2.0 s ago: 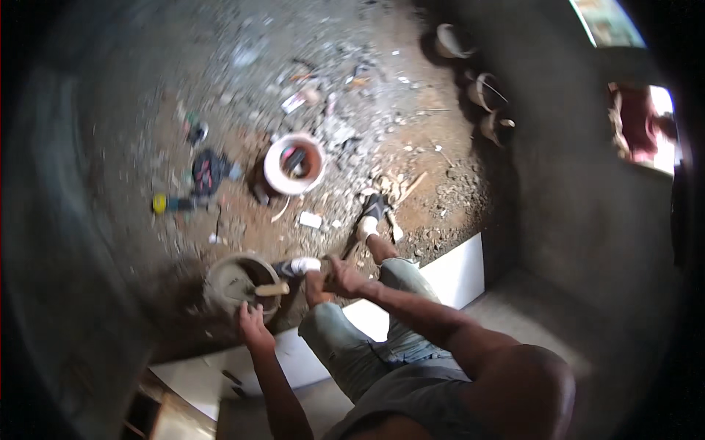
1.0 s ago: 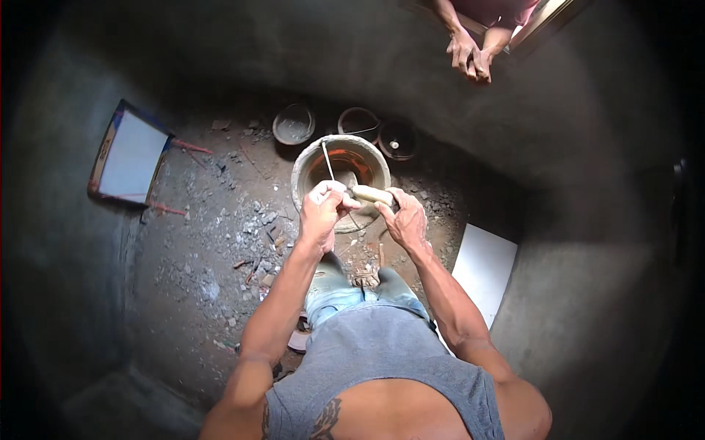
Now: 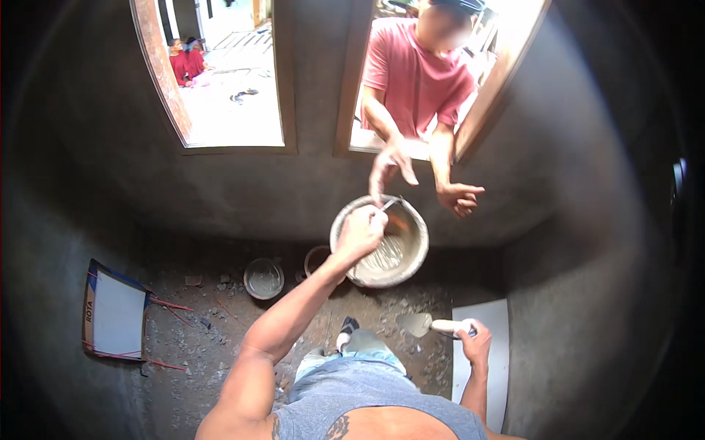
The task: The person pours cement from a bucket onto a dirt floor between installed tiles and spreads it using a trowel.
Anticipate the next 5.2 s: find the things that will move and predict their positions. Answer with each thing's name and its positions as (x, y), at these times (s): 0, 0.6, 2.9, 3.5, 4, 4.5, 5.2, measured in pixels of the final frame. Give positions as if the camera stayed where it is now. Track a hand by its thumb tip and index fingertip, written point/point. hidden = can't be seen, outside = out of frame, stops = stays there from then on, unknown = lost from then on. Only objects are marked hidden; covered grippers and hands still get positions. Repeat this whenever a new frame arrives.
cement-coated bucket with wire handle: (380, 242) (333, 25) hidden hidden hidden hidden hidden
small cement-coated trowel with wooden handle: (432, 324) (384, 235) (276, 238) stops
left hand: (383, 211)/(381, 217) (319, 32)/(317, 29) (333, 337)/(334, 339) (433, 313)/(425, 314) (490, 391)/(485, 394) outside outside
right hand: (460, 327)/(465, 321) (380, 176)/(392, 179) (341, 247)/(337, 245) (393, 282)/(384, 283) (470, 387)/(468, 392) outside outside

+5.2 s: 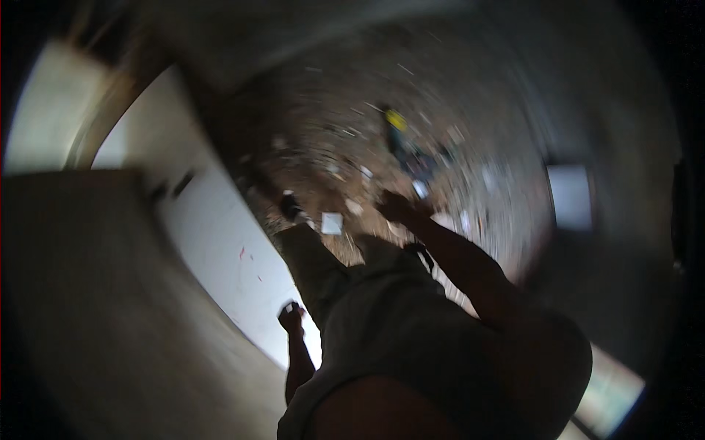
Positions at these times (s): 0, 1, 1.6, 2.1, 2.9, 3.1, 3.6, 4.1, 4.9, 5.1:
large pointed trowel with wooden handle: hidden (456, 342) (456, 342) (456, 342) (461, 353) (463, 353) (477, 333) (483, 322) (494, 324) (514, 301)
orange mortar bucket: (472, 323) (472, 323) (472, 323) (472, 323) (472, 323) (472, 323) (472, 323) (478, 323) (489, 344) (488, 350)
left hand: (296, 299)/(296, 298) (504, 269)/(502, 264) (525, 286)/(522, 281) (540, 322)/(539, 321) (505, 360)/(505, 358) (506, 358)/(505, 356) (494, 347)/(492, 346) (484, 349)/(485, 347) (494, 371)/(494, 368) (490, 375)/(491, 371)
right hand: (377, 211)/(376, 207) (496, 346)/(492, 345) (499, 351)/(495, 351) (498, 363)/(493, 363) (474, 370)/(473, 367) (476, 370)/(476, 368) (488, 351)/(487, 350) (490, 340)/(490, 339) (509, 345)/(507, 344) (521, 328)/(522, 326)

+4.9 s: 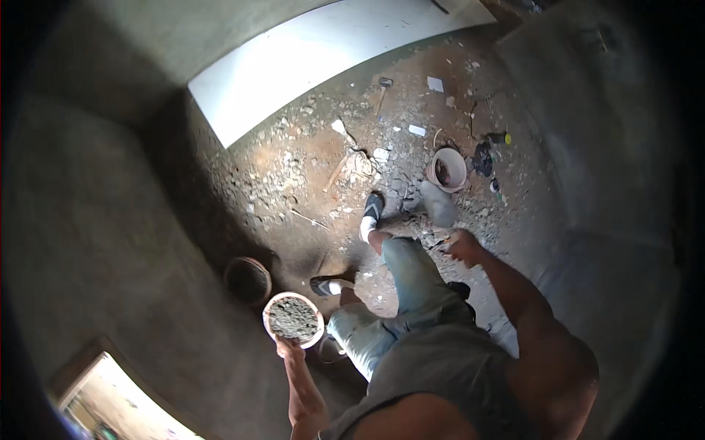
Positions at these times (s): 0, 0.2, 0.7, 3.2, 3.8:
large pointed trowel with wooden handle: (442, 212) (501, 205) (532, 98) outside outside
orange mortar bucket: (293, 319) (294, 309) (339, 146) outside outside
left hand: (274, 330)/(280, 327) (284, 302)/(294, 302) (359, 86)/(370, 95) unknown
right hand: (449, 247)/(450, 237) (507, 218)/(510, 216) (549, 87)/(550, 92) outside outside

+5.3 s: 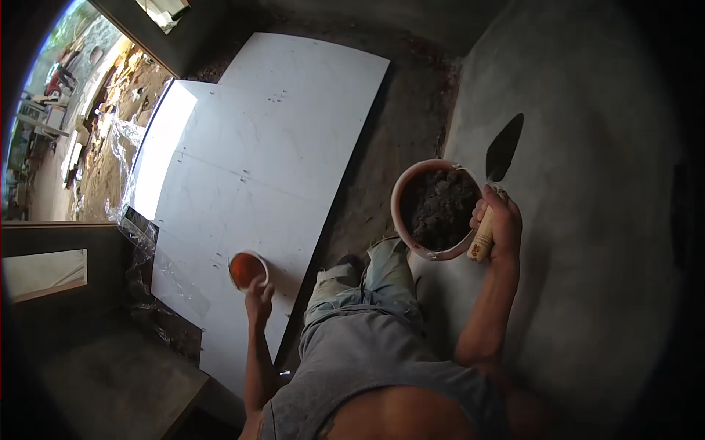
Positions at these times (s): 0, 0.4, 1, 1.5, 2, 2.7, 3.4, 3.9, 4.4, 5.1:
large pointed trowel with wooden handle: (496, 176) outside outside outside outside outside (180, 15) (181, 47) (176, 39) (174, 45)
orange mortar bucket: (436, 209) (469, 11) outside outside outside outside (184, 16) (194, 41) (191, 29) (134, 59)
left hand: (268, 300)/(267, 297) (336, 176)/(334, 181) outside outside outside outside (197, 17)/(195, 21) (194, 40)/(204, 43) (198, 27)/(205, 29) (177, 30)/(181, 36)
right hand: (482, 179)/(484, 192) outside/(486, 1) outside outside outside outside (181, 5)/(181, 9) (186, 41)/(186, 43) (181, 30)/(180, 32) (133, 60)/(130, 63)

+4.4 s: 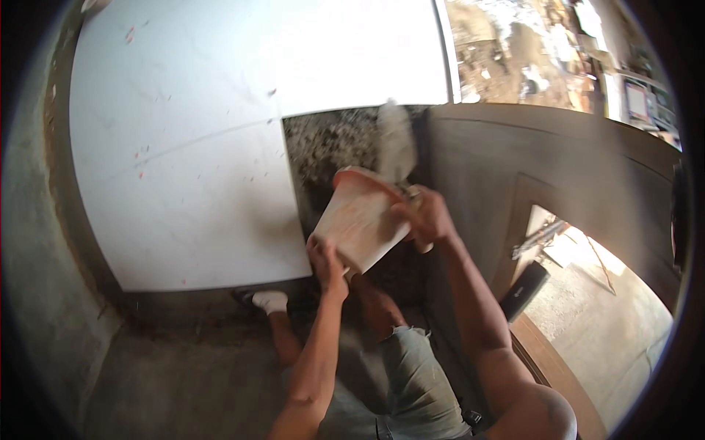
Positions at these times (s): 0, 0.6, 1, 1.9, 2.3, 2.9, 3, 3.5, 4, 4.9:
large pointed trowel with wooden handle: (401, 159) (389, 130) (382, 113) (367, 166) (390, 181) (393, 196) (390, 190) (334, 140) (350, 165) (327, 157)
orange mortar bucket: (361, 219) (527, 3) hidden hidden hidden hidden hidden hidden hidden hidden
left hand: (329, 233)/(318, 233) (381, 192)/(369, 176) (281, 291)/(280, 290) (313, 140)/(301, 119) (324, 132)/(325, 116) (342, 175)/(352, 164) (337, 173)/(348, 162) (275, 167)/(275, 147) (263, 162)/(264, 142) unknown
right hand: (398, 204)/(403, 197) outside (391, 132)/(395, 144) (373, 181)/(371, 191) (395, 200)/(395, 207) (393, 220)/(398, 219) (388, 216)/(397, 211) (348, 154)/(357, 150) (341, 151)/(343, 150) (315, 133)/(319, 137)

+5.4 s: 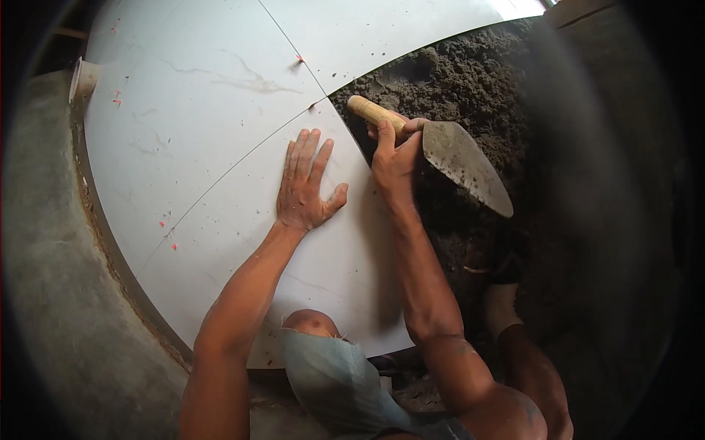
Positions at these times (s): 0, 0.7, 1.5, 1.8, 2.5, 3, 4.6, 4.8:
large pointed trowel with wooden handle: (438, 145) (430, 136) (420, 148) (513, 114) (570, 81) (551, 27) (538, 38) (534, 28)
left hand: (344, 186)/(330, 143) (346, 173)/(330, 129) (340, 182)/(324, 138) (342, 182)/(328, 138) (444, 155)/(425, 108) (312, 202)/(293, 168) unknown
right hand: (392, 122)/(405, 124) (380, 110)/(397, 110) (367, 117)/(381, 116) (451, 72)/(457, 69) (579, 127)/(586, 116) (588, 93)/(590, 73) (571, 81)/(570, 80) (564, 70)/(567, 69)

